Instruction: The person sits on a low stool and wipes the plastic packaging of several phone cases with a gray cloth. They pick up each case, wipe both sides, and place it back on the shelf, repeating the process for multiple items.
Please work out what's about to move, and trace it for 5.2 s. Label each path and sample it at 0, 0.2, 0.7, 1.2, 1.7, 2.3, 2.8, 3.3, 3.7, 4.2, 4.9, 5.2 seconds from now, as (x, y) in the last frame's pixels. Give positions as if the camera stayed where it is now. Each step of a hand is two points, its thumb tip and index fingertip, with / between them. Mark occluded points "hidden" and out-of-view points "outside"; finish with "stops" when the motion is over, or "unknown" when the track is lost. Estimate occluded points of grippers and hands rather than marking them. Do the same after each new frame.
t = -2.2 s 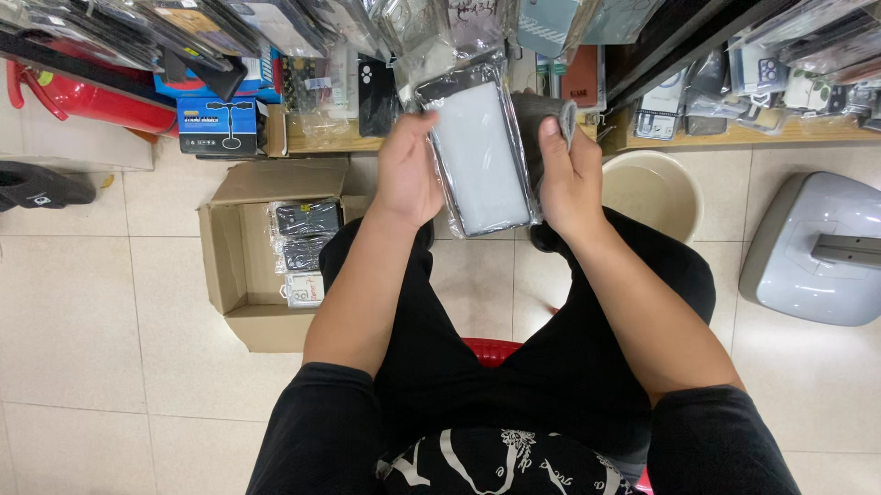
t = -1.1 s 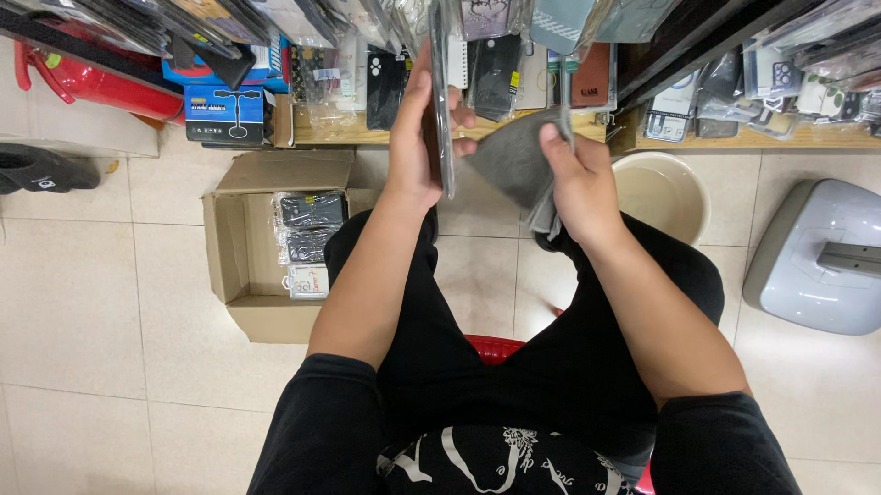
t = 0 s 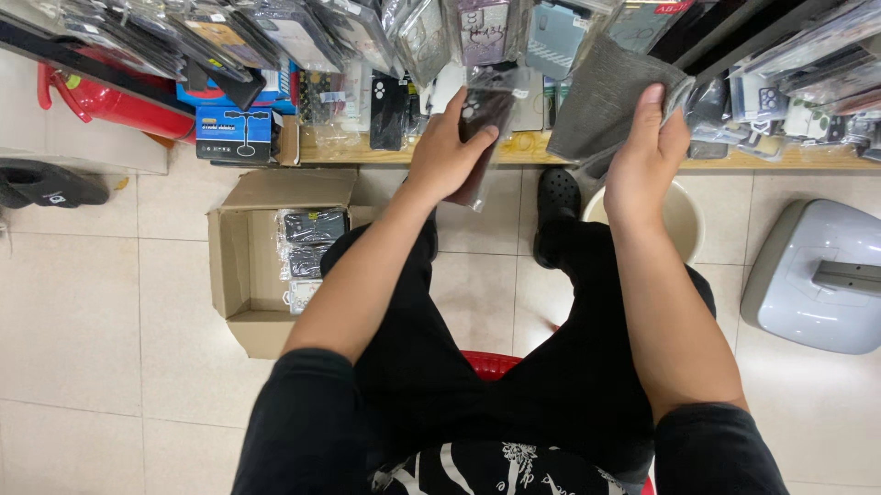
dark maroon phone case in plastic bag: (480, 140) (415, 138) (385, 102) (389, 104) (387, 118) stops
bagged black phone case with yellow sticker: (494, 98) (494, 98) (494, 98) (494, 98) (494, 98) (496, 91) (485, 99) (520, 88) (504, 88) (516, 105) (493, 98) (521, 97)
gray cloth: (608, 99) (608, 104) (591, 123) (588, 128) (600, 115) (602, 123) (600, 104) (562, 114) (554, 131) (530, 158) (498, 168) (518, 155)
left hand: (492, 128)/(463, 86) (432, 161)/(401, 116) (399, 115)/(366, 104) (412, 128)/(378, 107) (466, 123)/(450, 125) (510, 129)/(492, 83) (490, 136)/(472, 123) (495, 126)/(507, 89) (491, 158)/(490, 79) (500, 180)/(500, 101) (447, 113)/(498, 113) (465, 130)/(515, 131)
right hand: (658, 92)/(637, 84) (659, 91)/(639, 84) (632, 107)/(611, 126) (626, 106)/(609, 138) (648, 94)/(627, 121) (652, 103)/(633, 133) (638, 73)/(615, 88) (585, 97)/(567, 124) (578, 128)/(568, 166) (552, 159)/(541, 189) (457, 239)/(447, 181) (471, 229)/(464, 163)

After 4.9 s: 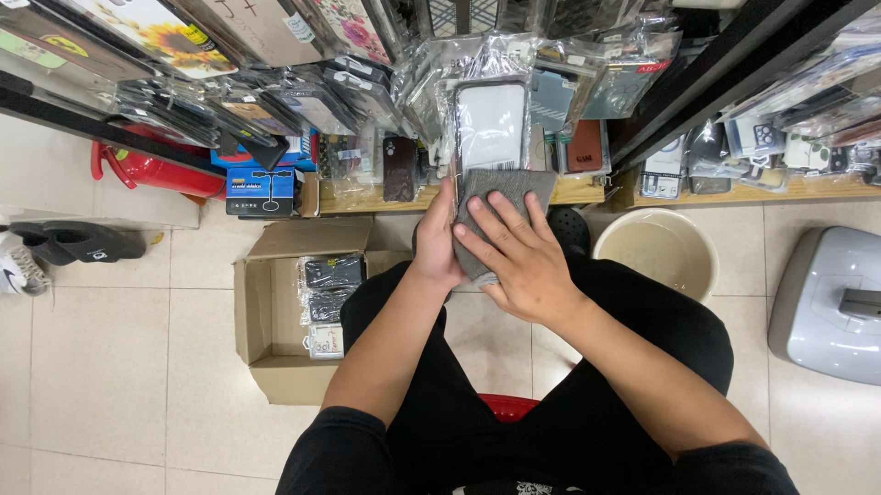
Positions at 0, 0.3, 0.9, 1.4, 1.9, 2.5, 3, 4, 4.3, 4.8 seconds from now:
bagged black phone case with yellow sticker: (491, 154) (519, 152) (555, 213) (491, 163) (531, 160) (569, 219) (468, 155) (497, 171) (488, 159) (523, 204)
gray cloth: (501, 213) (518, 201) (573, 146) (547, 183) (531, 183) (604, 158) (523, 199) (579, 176) (501, 204) (544, 159)
left hand: (452, 167)/(497, 164) (469, 181)/(514, 180) (532, 229)/(541, 188) (457, 179)/(483, 163) (467, 204)/(522, 181) (535, 238)/(544, 196) (465, 174)/(447, 141) (476, 180)/(456, 163) (438, 167)/(491, 164) (502, 206)/(534, 179)
right hand: (466, 279)/(454, 227) (479, 270)/(469, 210) (563, 175)/(565, 121) (514, 257)/(512, 199) (504, 259)/(479, 189) (618, 166)/(602, 121) (519, 231)/(519, 184) (543, 219)/(555, 179) (475, 278)/(454, 217) (503, 201)/(519, 158)

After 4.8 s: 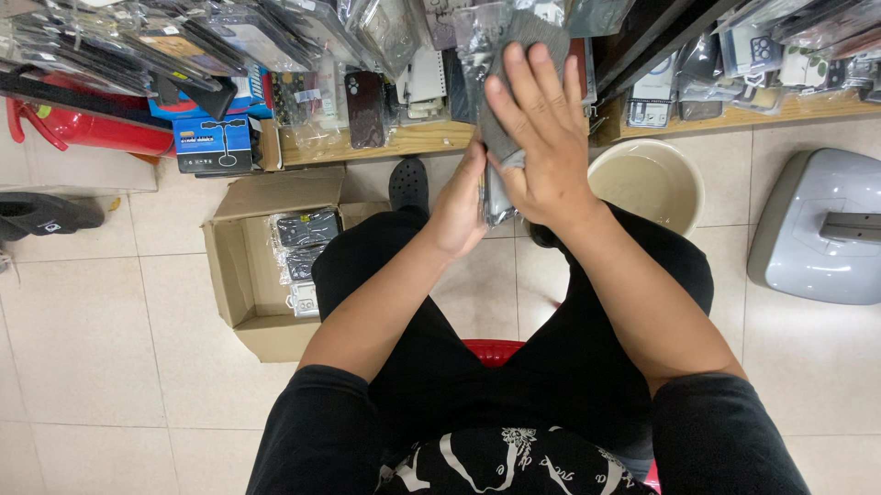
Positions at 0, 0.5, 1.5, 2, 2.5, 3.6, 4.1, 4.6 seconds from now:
bagged black phone case with yellow sticker: (496, 138) (453, 88) (476, 169) (467, 124) hidden hidden (494, 155) (497, 163)
gray cloth: (520, 83) (473, 146) (495, 126) (530, 131) (484, 140) (484, 153) (537, 129) (491, 148)
left hand: (476, 144)/(511, 110) (412, 101)/(452, 99) (480, 145)/(497, 122) (476, 131)/(482, 98) (489, 153)/(494, 130) (490, 154)/(502, 123) (507, 166)/(515, 120) (496, 165)/(506, 120)
right hand: (476, 137)/(491, 83) (467, 215)/(462, 162) (495, 196)/(477, 133) (563, 126)/(544, 100) (469, 220)/(441, 156) (469, 242)/(435, 171) (543, 124)/(528, 81) (488, 240)/(453, 171)

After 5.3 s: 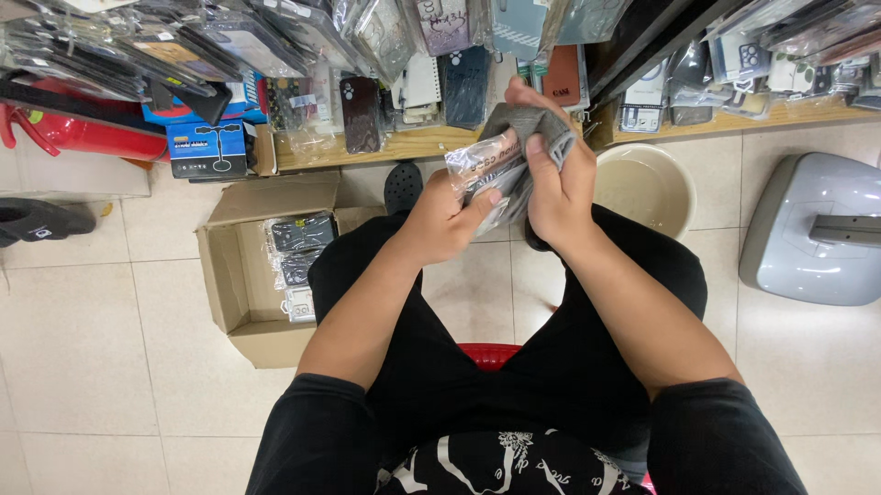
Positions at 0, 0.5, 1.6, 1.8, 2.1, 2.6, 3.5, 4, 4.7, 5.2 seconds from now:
bagged black phone case with yellow sticker: (496, 179) (468, 168) (456, 149) (463, 155) (481, 162) (481, 187) (377, 109) (469, 162) (390, 110) (469, 147)
gray cloth: (531, 140) (533, 151) (588, 107) (582, 107) (572, 107) (487, 131) (455, 216) (492, 112) (441, 190) (509, 97)
left hand: (499, 190)/(509, 142) (466, 148)/(457, 100) (421, 116)/(474, 89) (421, 119)/(486, 96) (444, 125)/(483, 120) (430, 132)/(479, 119) (323, 92)/(370, 68) (445, 136)/(475, 105) (338, 99)/(376, 70) (449, 118)/(475, 103)
right hand: (534, 135)/(518, 96) (547, 114)/(527, 125) (663, 99)/(616, 64) (644, 114)/(620, 91) (594, 136)/(576, 76) (457, 189)/(448, 121) (474, 207)/(492, 241) (480, 158)/(480, 94) (464, 225)/(423, 179) (501, 167)/(489, 93)

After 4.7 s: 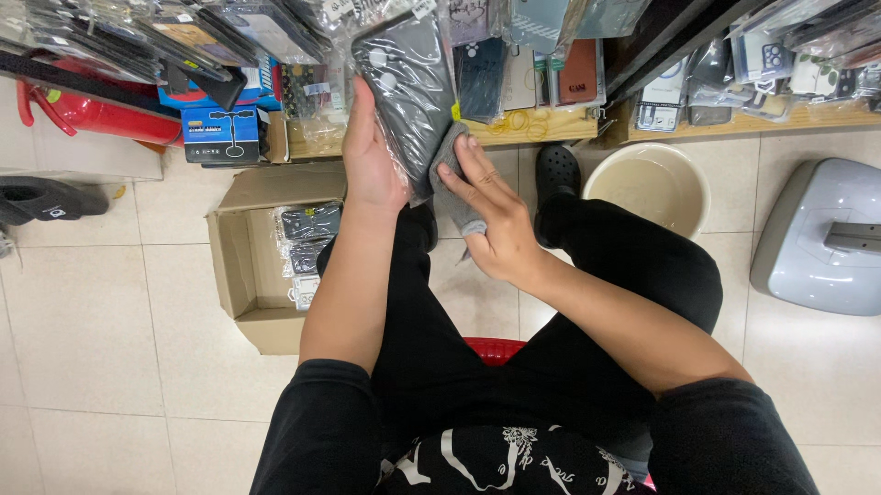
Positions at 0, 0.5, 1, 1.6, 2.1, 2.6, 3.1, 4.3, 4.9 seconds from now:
bagged black phone case with yellow sticker: (409, 99) (486, 139) (466, 113) (484, 153) (444, 93) (428, 88) (441, 85) (448, 84) (420, 85)
gray cloth: (457, 182) (533, 87) (468, 152) (532, 97) (448, 171) (467, 166) (470, 165) (473, 156) (535, 143)
left hand: (358, 85)/(397, 57) (468, 109)/(495, 94) (399, 95)/(454, 96) (456, 128)/(491, 93) (397, 102)/(431, 79) (395, 98)/(409, 63) (407, 93)/(423, 60) (414, 108)/(439, 76) (384, 99)/(380, 50)
right hand: (479, 217)/(440, 169) (521, 159)/(512, 83) (443, 217)/(432, 163) (501, 164)/(491, 97) (448, 241)/(417, 196) (481, 249)/(440, 195) (487, 250)/(446, 192) (455, 230)/(442, 167) (586, 124)/(547, 111)

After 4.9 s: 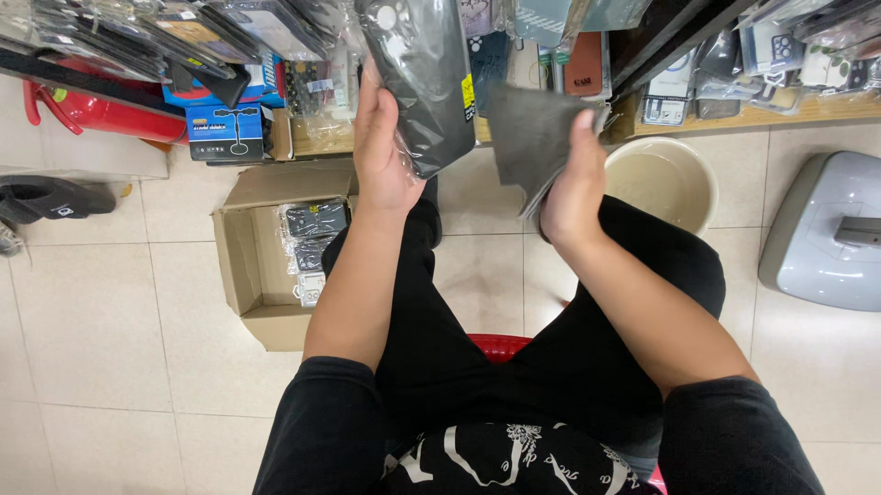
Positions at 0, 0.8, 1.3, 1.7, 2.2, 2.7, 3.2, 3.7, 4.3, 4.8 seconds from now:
bagged black phone case with yellow sticker: (420, 80) (501, 138) (486, 102) (480, 134) (493, 137) (420, 101) (431, 65) (421, 63) (427, 60) (466, 73)
gray cloth: (537, 138) (536, 86) (501, 140) (508, 121) (551, 103) (496, 139) (519, 138) (488, 165) (500, 151) (497, 124)
left hand: (384, 94)/(380, 45) (476, 164)/(499, 92) (447, 136)/(450, 74) (443, 129)/(464, 90) (473, 126)/(490, 76) (369, 92)/(379, 55) (414, 92)/(392, 53) (408, 90)/(391, 87) (418, 93)/(402, 80) (445, 107)/(453, 92)
right hand: (589, 117)/(548, 105) (501, 179)/(495, 91) (469, 221)/(452, 152) (527, 176)/(518, 99) (559, 133)/(540, 49) (498, 164)/(488, 117) (563, 113)/(529, 101) (507, 164)/(498, 150) (526, 135)/(504, 130) (465, 211)/(453, 140)

